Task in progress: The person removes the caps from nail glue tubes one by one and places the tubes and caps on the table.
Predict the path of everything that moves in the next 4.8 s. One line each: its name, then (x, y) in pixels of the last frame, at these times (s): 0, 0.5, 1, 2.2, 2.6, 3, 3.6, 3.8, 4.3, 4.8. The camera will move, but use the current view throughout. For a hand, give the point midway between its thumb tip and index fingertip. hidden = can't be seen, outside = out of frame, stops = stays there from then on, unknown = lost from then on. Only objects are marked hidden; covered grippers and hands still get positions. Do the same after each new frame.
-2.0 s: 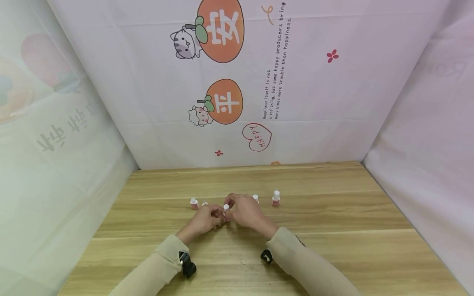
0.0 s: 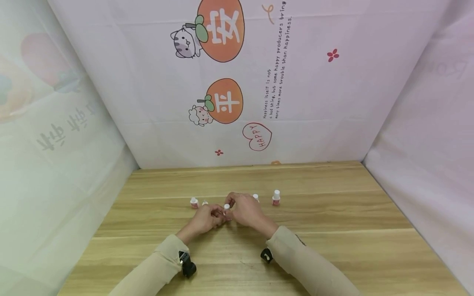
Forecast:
small pink nail glue bottle: (226, 215) (226, 216) (225, 216) (222, 216) (217, 217) (211, 217) (202, 216) (199, 214) stops
white nail glue cap: (227, 207) (227, 207) (227, 207) (226, 199) (226, 198) (228, 200) (225, 205) (224, 205) (219, 205) (212, 207)
left hand: (229, 217) (229, 218) (229, 218) (225, 218) (219, 219) (212, 218) (204, 218) (202, 217) stops
right hand: (230, 209) (231, 209) (231, 209) (229, 200) (229, 199) (230, 201) (226, 205) (226, 205) (222, 206) (217, 208)

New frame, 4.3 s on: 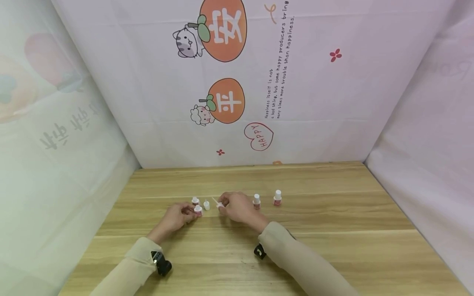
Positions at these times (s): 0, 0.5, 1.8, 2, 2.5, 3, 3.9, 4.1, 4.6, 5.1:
white nail glue cap: (220, 205) (213, 207) (211, 211) stops
left hand: (201, 214) (200, 214) (198, 215) (198, 216) (197, 218) (199, 222) (213, 226) (216, 226) (227, 226) (235, 223)
right hand: (223, 206) (218, 208) (217, 211) (219, 211) (225, 212) (229, 214) (241, 216) (244, 217) (248, 218) (253, 219)

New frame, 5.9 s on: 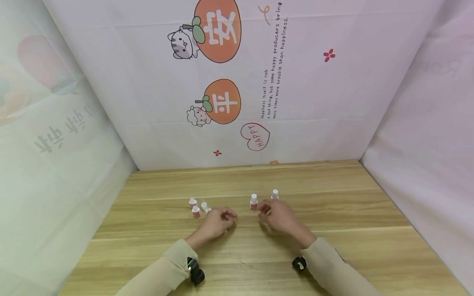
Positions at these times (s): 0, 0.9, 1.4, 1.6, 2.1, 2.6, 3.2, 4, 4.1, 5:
left hand: (240, 220) (245, 214) (247, 211) (248, 211) (249, 210) stops
right hand: (264, 213) (263, 200) (258, 197) (257, 198) (253, 201) stops

